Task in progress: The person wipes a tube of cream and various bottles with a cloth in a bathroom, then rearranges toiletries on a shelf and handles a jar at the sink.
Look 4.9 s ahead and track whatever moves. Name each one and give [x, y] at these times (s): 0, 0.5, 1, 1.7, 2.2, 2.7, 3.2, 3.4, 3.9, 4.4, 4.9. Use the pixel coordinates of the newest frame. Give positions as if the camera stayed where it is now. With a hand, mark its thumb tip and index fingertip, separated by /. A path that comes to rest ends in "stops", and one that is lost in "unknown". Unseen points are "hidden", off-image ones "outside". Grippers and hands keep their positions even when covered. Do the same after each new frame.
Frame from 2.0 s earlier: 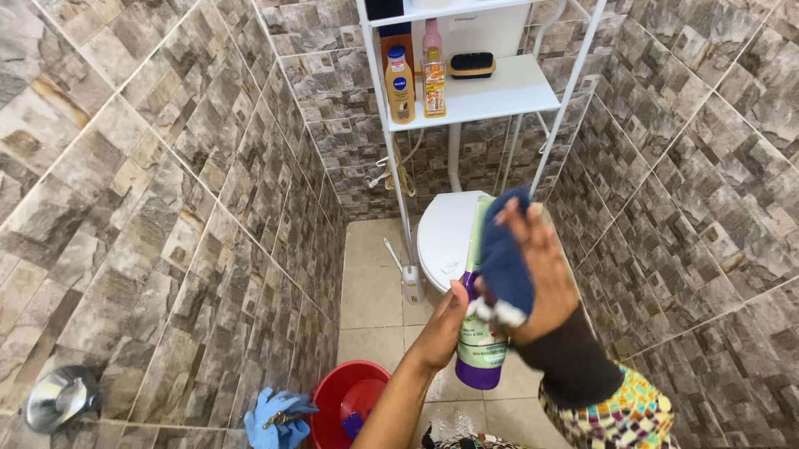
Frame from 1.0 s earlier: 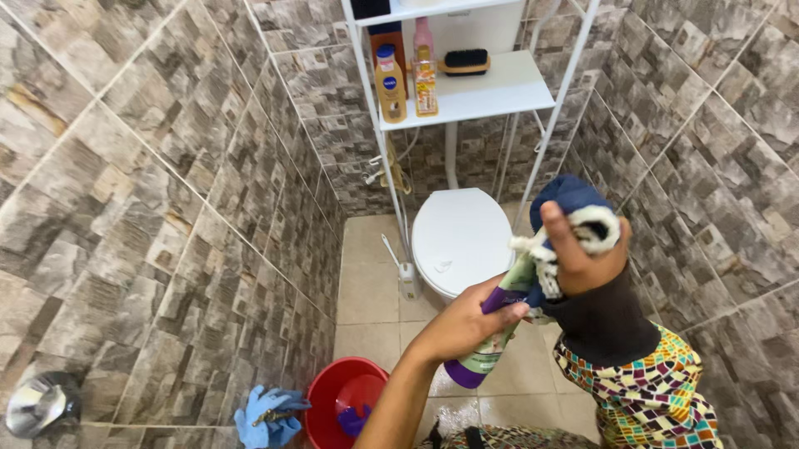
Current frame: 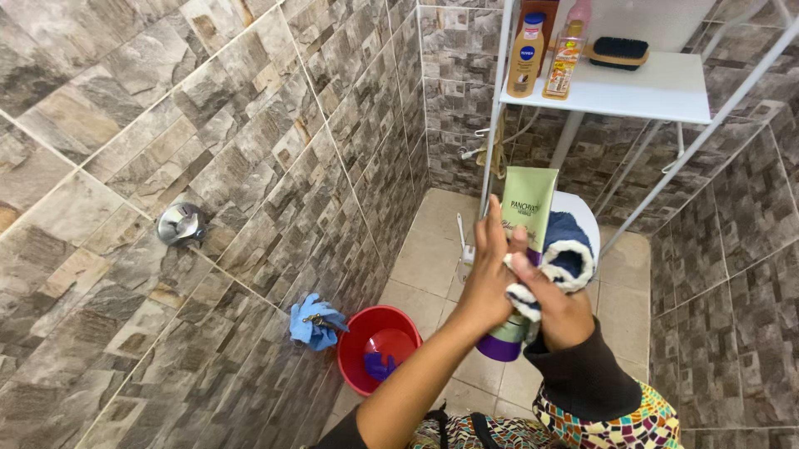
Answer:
green and purple scrub tube: [518, 256] [463, 225] [468, 316] [465, 270] [484, 200] [603, 269] [732, 308] [677, 237] [708, 208] [655, 206] [593, 179]
navy cloth with white trim: [562, 259] [468, 292] [474, 268] [515, 237] [470, 258] [622, 340] [785, 403] [741, 355] [793, 347] [695, 347] [735, 300]
left hand: [535, 251]/[488, 198] [413, 211]/[464, 178] [425, 228]/[497, 202] [425, 218]/[494, 189] [436, 192]/[509, 170] [611, 285]/[584, 202] [665, 380]/[675, 350] [656, 314]/[661, 303] [740, 286]/[727, 269] [721, 277]/[713, 216] [667, 224]/[641, 169]
right hand: [518, 260]/[512, 251] [463, 313]/[453, 256] [475, 276]/[459, 227] [517, 235]/[524, 186] [461, 281]/[471, 220] [593, 323]/[604, 320] [745, 354]/[739, 356] [699, 318]/[719, 308] [716, 334]/[745, 282] [706, 304]/[656, 290] [706, 299]/[717, 283]

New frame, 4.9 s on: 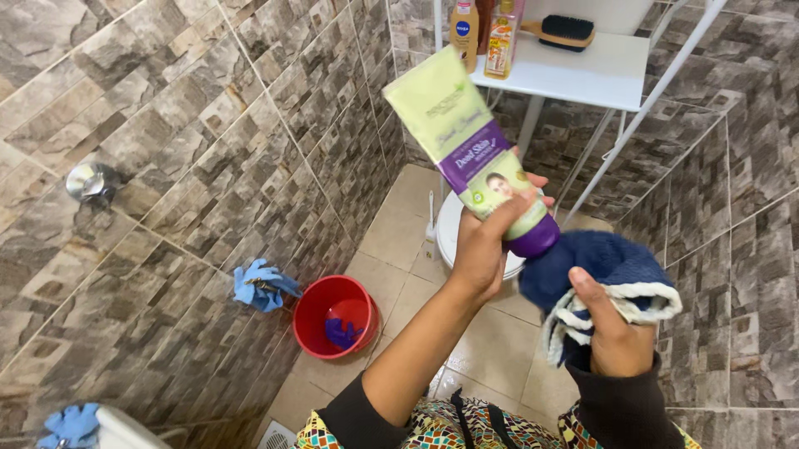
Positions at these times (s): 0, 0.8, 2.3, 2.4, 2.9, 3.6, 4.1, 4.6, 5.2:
green and purple scrub tube: [474, 155] [470, 153] [500, 171] [512, 176] [546, 212] [603, 245] [609, 272] [589, 277] [620, 266]
navy cloth with white trim: [597, 277] [562, 269] [558, 269] [581, 272] [518, 271] [586, 292] [703, 287] [671, 272] [714, 263]
left hand: [528, 199]/[522, 148] [529, 183]/[530, 179] [512, 211]/[524, 203] [512, 205]/[524, 216] [504, 212]/[521, 240] [561, 251]/[544, 283] [591, 282]/[573, 305] [612, 216]/[612, 219] [617, 257]/[621, 250]
right hand: [572, 275]/[586, 261] [523, 238]/[541, 235] [548, 264]/[590, 255] [589, 272]/[618, 265] [508, 266]/[546, 236] [586, 279]/[604, 259] [780, 284]/[765, 261] [716, 247]/[711, 227] [769, 234]/[756, 218]

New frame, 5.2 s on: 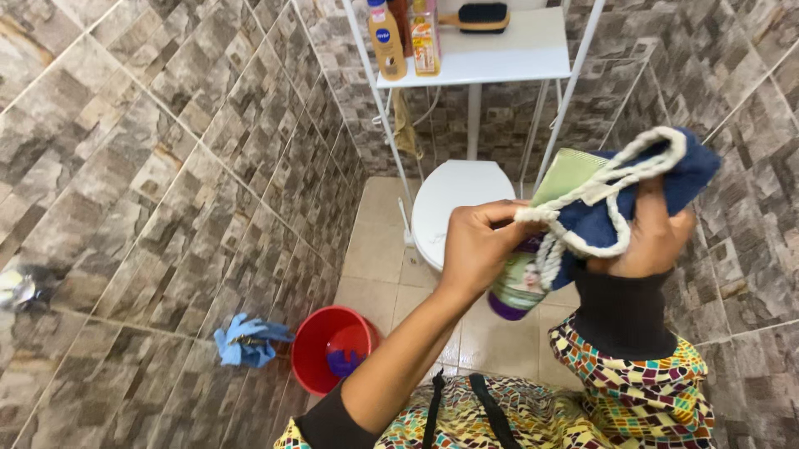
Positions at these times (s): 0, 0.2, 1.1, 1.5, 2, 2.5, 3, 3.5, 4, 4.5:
green and purple scrub tube: [544, 227] [571, 222] [562, 180] [538, 192] [504, 165] [467, 174] [371, 157] [451, 163] [395, 150] [389, 153]
navy cloth with white trim: [618, 206] [645, 203] [566, 226] [540, 239] [496, 229] [463, 238] [524, 201] [476, 258] [496, 225] [487, 223]
left hand: [539, 219]/[542, 212] [562, 223]/[566, 211] [524, 217]/[534, 221] [490, 208]/[502, 209] [428, 207]/[469, 195] [398, 202]/[446, 190] [379, 199]/[417, 184] [450, 205]/[438, 193] [383, 177]/[408, 179] [445, 187]/[444, 174]
right hand: [654, 170]/[644, 157] [695, 167]/[671, 160] [556, 215]/[556, 201] [536, 227]/[533, 209] [473, 238]/[477, 209] [442, 233]/[446, 212] [570, 188]/[532, 157] [465, 204]/[454, 194] [487, 219]/[478, 205] [452, 232]/[462, 199]

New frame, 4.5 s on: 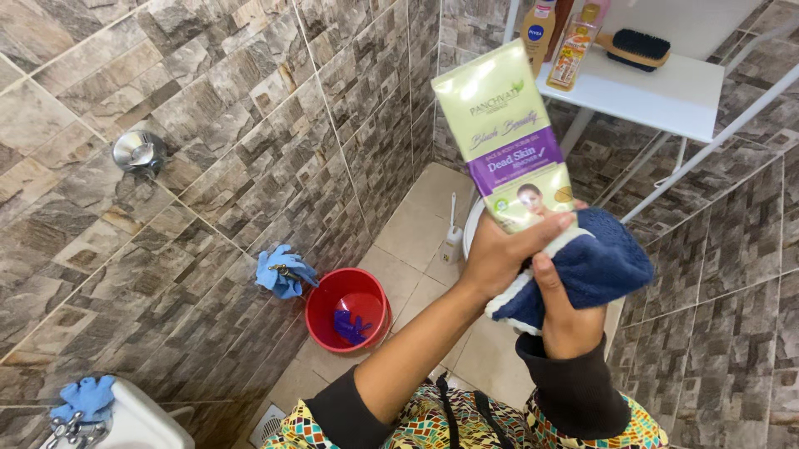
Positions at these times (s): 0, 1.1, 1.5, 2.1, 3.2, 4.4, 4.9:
green and purple scrub tube: [516, 160] [511, 181] [512, 193] [533, 168] [598, 276] [649, 333] [696, 272]
navy cloth with white trim: [581, 268] [564, 282] [561, 314] [597, 275] [718, 349] [732, 397] [735, 302]
left hand: [566, 219]/[564, 204] [546, 227]/[553, 213] [565, 266]/[555, 218] [577, 247]/[531, 191] [536, 297]/[554, 243] [638, 332]/[616, 348] [686, 257]/[662, 291]
right hand: [541, 263]/[559, 233] [579, 247]/[551, 225] [606, 254]/[568, 221] [589, 275]/[584, 251] [731, 310]/[765, 316] outside [729, 277]/[745, 264]

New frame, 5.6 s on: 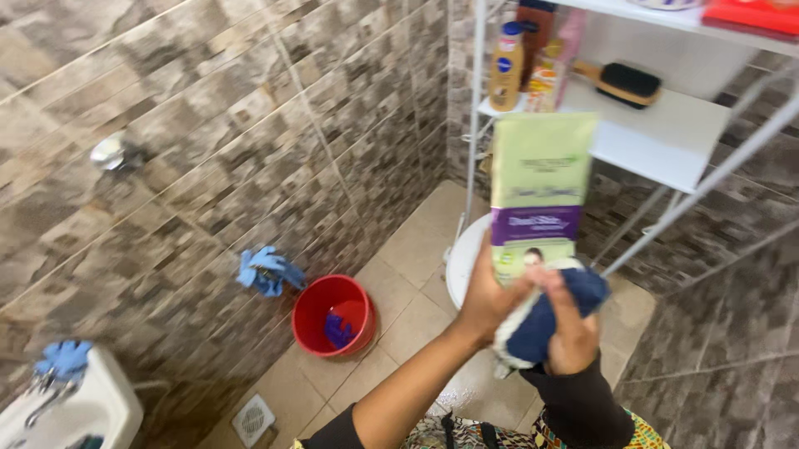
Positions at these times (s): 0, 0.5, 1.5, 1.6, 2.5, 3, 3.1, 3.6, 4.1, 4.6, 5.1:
green and purple scrub tube: [534, 224] [547, 219] [511, 249] [515, 259] [515, 292] [517, 283] [502, 280] [474, 251] [484, 253] [450, 301] [441, 317]
navy cloth with white trim: [547, 312] [550, 303] [526, 299] [537, 305] [592, 285] [541, 324] [495, 325] [471, 309] [469, 331] [493, 318] [486, 339]
left hand: [540, 268]/[522, 216] [534, 293]/[540, 252] [480, 299]/[489, 278] [483, 304]/[490, 286] [459, 321]/[484, 283] [474, 312]/[489, 293] [468, 307]/[475, 292] [421, 256]/[445, 259] [438, 264]/[459, 267] [432, 259]/[453, 265] [429, 256]/[451, 283]
right hand: [555, 276]/[541, 266] [557, 267]/[545, 265] [486, 272]/[513, 243] [501, 276]/[528, 251] [596, 284]/[604, 251] [634, 325]/[586, 232] [515, 307]/[542, 223] [449, 287]/[455, 259] [497, 269]/[484, 262] [498, 270]/[498, 267] [513, 272]/[509, 313]

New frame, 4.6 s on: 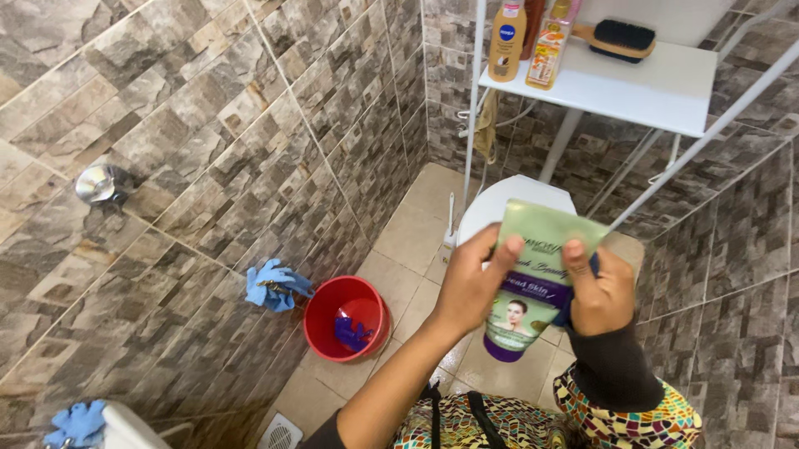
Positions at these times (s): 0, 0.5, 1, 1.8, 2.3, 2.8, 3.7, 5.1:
green and purple scrub tube: [531, 283] [520, 301] [515, 299] [541, 292] [546, 284] [512, 272] [567, 218] [547, 236]
navy cloth with white trim: [577, 293] [566, 315] [557, 316] [579, 330] [576, 325] [540, 335] [575, 289] [666, 235]
left hand: [518, 241]/[526, 245] [513, 238]/[528, 264] [506, 217]/[517, 247] [530, 230]/[525, 250] [534, 244]/[542, 262] [465, 223]/[498, 241] [500, 274]/[528, 265] [500, 293]/[517, 279]
right hand: [582, 243]/[564, 240] [591, 243]/[580, 285] [574, 246]/[554, 265] [580, 244]/[572, 264] [583, 234]/[568, 236] [524, 266]/[531, 276] [528, 261]/[544, 239] [745, 211]/[691, 204]

